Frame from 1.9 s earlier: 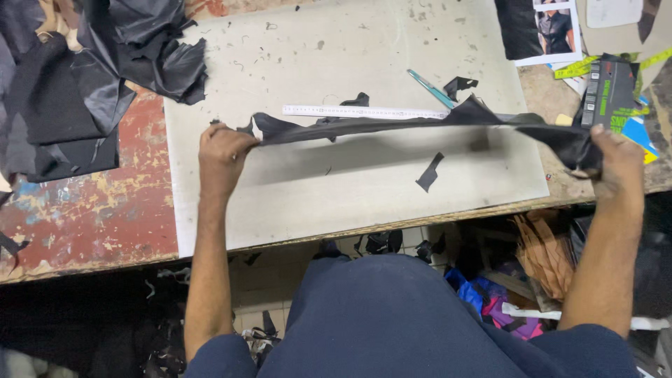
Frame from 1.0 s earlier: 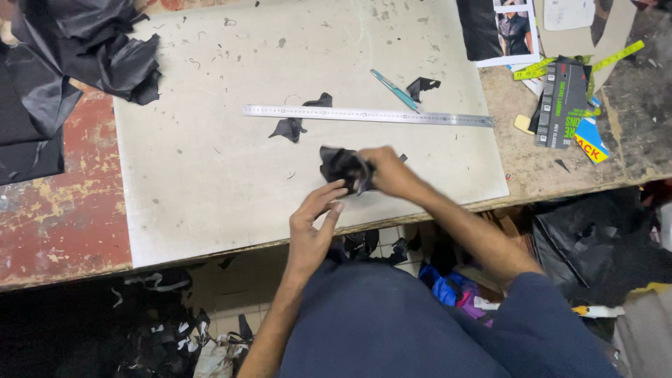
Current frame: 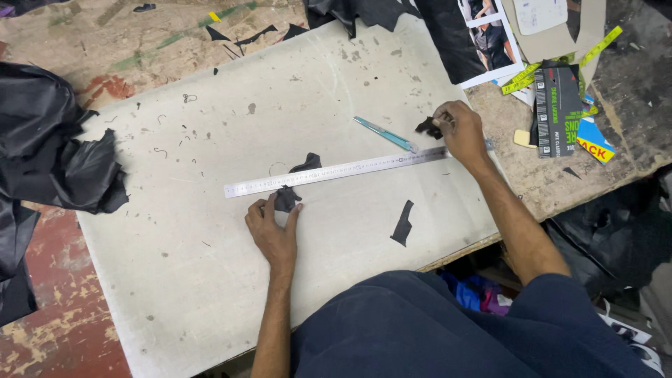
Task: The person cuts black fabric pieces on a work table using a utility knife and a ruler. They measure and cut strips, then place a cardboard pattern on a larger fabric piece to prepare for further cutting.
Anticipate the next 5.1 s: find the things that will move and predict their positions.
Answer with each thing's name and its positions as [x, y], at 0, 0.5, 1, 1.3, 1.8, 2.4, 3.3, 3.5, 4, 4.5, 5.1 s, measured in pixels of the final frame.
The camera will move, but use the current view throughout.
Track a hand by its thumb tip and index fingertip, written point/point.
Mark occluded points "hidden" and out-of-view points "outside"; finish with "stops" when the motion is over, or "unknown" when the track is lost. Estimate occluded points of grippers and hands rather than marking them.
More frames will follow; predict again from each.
steel ruler: [360, 167] [360, 167] [360, 167] [360, 167] [360, 167] [360, 145] [399, 96] [393, 87] [406, 93] stops
teal utility knife: [384, 134] [384, 134] [384, 134] [384, 134] [384, 134] [384, 134] [369, 106] [336, 84] [333, 68] stops
small wide black leather scrap: [287, 198] [293, 168] [137, 306] [325, 241] hidden hidden hidden hidden hidden hidden hidden
small elongated black leather scrap: [308, 163] [310, 161] [214, 265] [267, 253] [465, 264] hidden hidden hidden hidden hidden hidden
small notched black leather scrap: [429, 127] [396, 245] [422, 240] [398, 241] hidden hidden hidden hidden hidden hidden hidden
small narrow black leather scrap: [402, 224] [402, 224] [402, 224] [409, 217] [492, 232] hidden hidden hidden hidden hidden hidden
left hand: [295, 210]/[276, 198] [301, 164]/[304, 157] [173, 246]/[164, 242] [319, 247]/[316, 241] [491, 324]/[494, 313] [495, 233]/[493, 213] [387, 129]/[358, 112] [353, 108]/[324, 92] [316, 99]/[279, 91] [331, 89]/[294, 66] [428, 137]/[409, 110]
right hand: [434, 124]/[432, 119] [400, 237]/[397, 232] [421, 238]/[422, 228] [401, 240]/[391, 219] [494, 254]/[492, 242] [451, 155]/[458, 126] [468, 161]/[469, 139] [463, 157]/[461, 133] outside outside [471, 58]/[460, 36]

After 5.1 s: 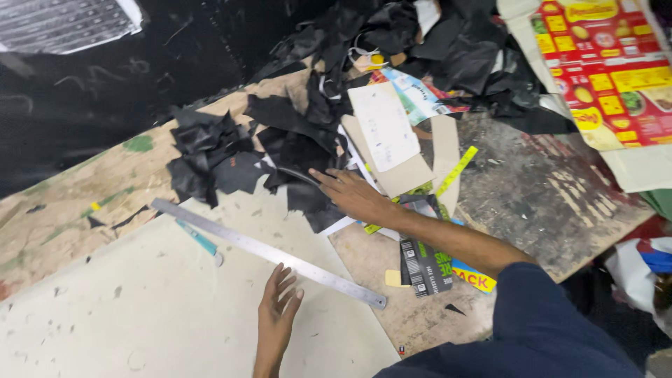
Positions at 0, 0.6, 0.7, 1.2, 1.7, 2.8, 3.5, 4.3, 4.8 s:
bunch of black leather offcuts: [294, 142] [298, 156] [299, 151] [328, 114] [315, 13] hidden hidden hidden hidden
lobed black leather piece: hidden [312, 194] [313, 188] [299, 144] hidden [290, 231] outside [203, 229] [218, 154]
left hand: [299, 292]/[281, 264] [316, 222]/[297, 198] [301, 211]/[297, 195] [305, 161]/[317, 138] [328, 179]/[331, 160] [265, 278]/[264, 244] outside outside [260, 357]/[249, 334]
right hand: [340, 200]/[323, 184] [333, 168]/[329, 145] [330, 149]/[327, 133] [313, 162]/[316, 132] outside [325, 242]/[311, 221] [343, 369]/[332, 354] [197, 222]/[174, 214] [326, 209]/[321, 199]

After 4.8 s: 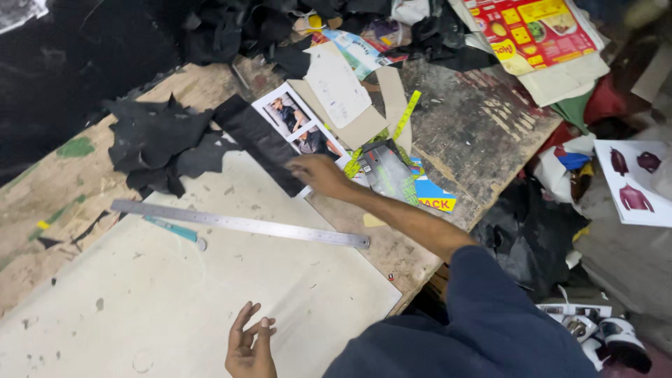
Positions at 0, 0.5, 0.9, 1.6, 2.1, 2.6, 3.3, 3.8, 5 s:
mottled dark leather piece: hidden [430, 42] [417, 85] [448, 135] [469, 144] [453, 146] [447, 145] [421, 144] [402, 144]
long crumpled black leather offcut: hidden hidden [457, 63] [457, 63] [457, 63] [457, 63] [457, 63] [454, 65] [444, 108]
left hand: [265, 319]/[248, 303] [321, 266]/[311, 254] [401, 171]/[398, 154] [455, 171]/[455, 146] [432, 143]/[433, 131] [420, 170]/[412, 159] [426, 172]/[412, 163] [416, 159]/[427, 130] [413, 190]/[414, 156]
right hand: [294, 173]/[286, 164] [439, 55]/[447, 32] [441, 133]/[438, 130] [494, 138]/[484, 122] [483, 113]/[482, 106] [500, 105]/[498, 86] [483, 122]/[486, 107] [445, 78]/[449, 60] [421, 199]/[414, 188]

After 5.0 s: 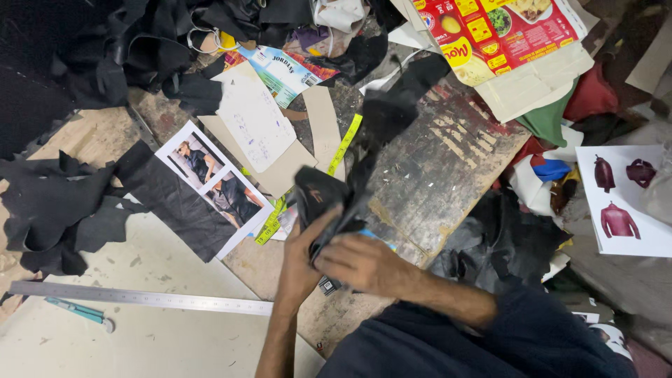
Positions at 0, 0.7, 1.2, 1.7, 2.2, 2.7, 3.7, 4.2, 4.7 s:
mottled dark leather piece: [318, 200] outside hidden hidden hidden hidden hidden hidden hidden
long crumpled black leather offcut: [370, 147] [166, 231] hidden hidden hidden hidden hidden hidden hidden
short black leather strip: [420, 79] [420, 79] [420, 79] [402, 113] [399, 185] [372, 183] [38, 201] stops
left hand: [334, 254]/[331, 214] [16, 228]/[6, 208] [36, 28]/[9, 3] [319, 153]/[316, 111] [360, 216]/[372, 204] [330, 208]/[324, 186] [67, 228]/[25, 226] [255, 238]/[248, 229] [350, 286]/[343, 268]
right hand: [344, 263]/[332, 253] [307, 215]/[295, 189] [339, 176]/[325, 152] [389, 155]/[383, 147] [441, 148]/[437, 159] [429, 164]/[419, 157] [384, 225]/[373, 200] [424, 219]/[425, 196] unknown

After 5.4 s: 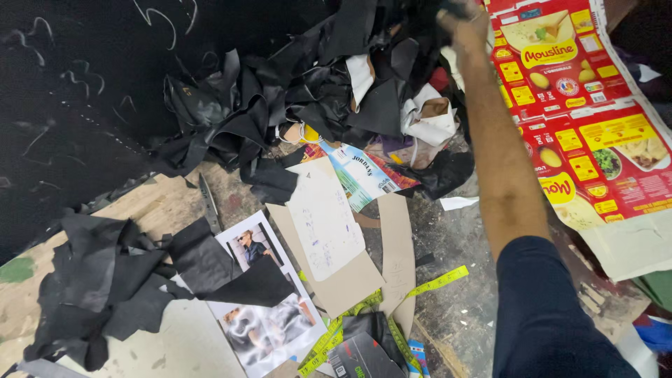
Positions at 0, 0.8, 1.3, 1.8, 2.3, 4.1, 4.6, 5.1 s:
wide black leather band: hidden [465, 36] [489, 85] [468, 98] [468, 98] [468, 98] [468, 98] hidden
large black leather garment panel: hidden hidden hidden [331, 104] [323, 144] [411, 286] outside outside
right hand: [428, 5]/outside [401, 61]/outside [447, 105]/[456, 102] [325, 100]/[336, 61] [393, 165]/[389, 161] [365, 172]/[364, 144] outside outside

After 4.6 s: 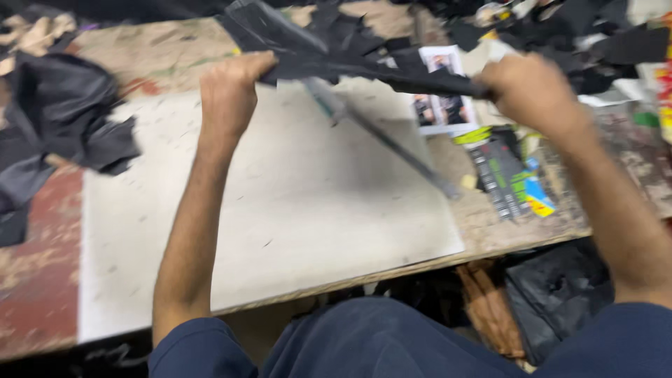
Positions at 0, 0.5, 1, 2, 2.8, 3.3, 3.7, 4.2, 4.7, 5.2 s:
large black leather garment panel: [352, 63] [276, 200] [281, 209] [279, 210] [281, 208] [283, 207] [287, 208] [287, 209] [287, 208] [294, 210]
left hand: [257, 74]/[271, 63] [210, 261]/[214, 239] [213, 282]/[219, 261] [227, 186]/[198, 173] [267, 227]/[243, 205] [211, 228]/[183, 218] [229, 234]/[212, 215] [218, 204]/[194, 183] [220, 206]/[196, 186] [290, 234]/[274, 205]
right hand: [496, 94]/[480, 85] [371, 240]/[354, 221] [321, 219]/[346, 189] [356, 181]/[365, 155] [354, 223]/[348, 197] [332, 224]/[340, 191] [256, 261]/[243, 231] [224, 196]/[211, 169] [334, 222]/[344, 193] [384, 212]/[403, 189]

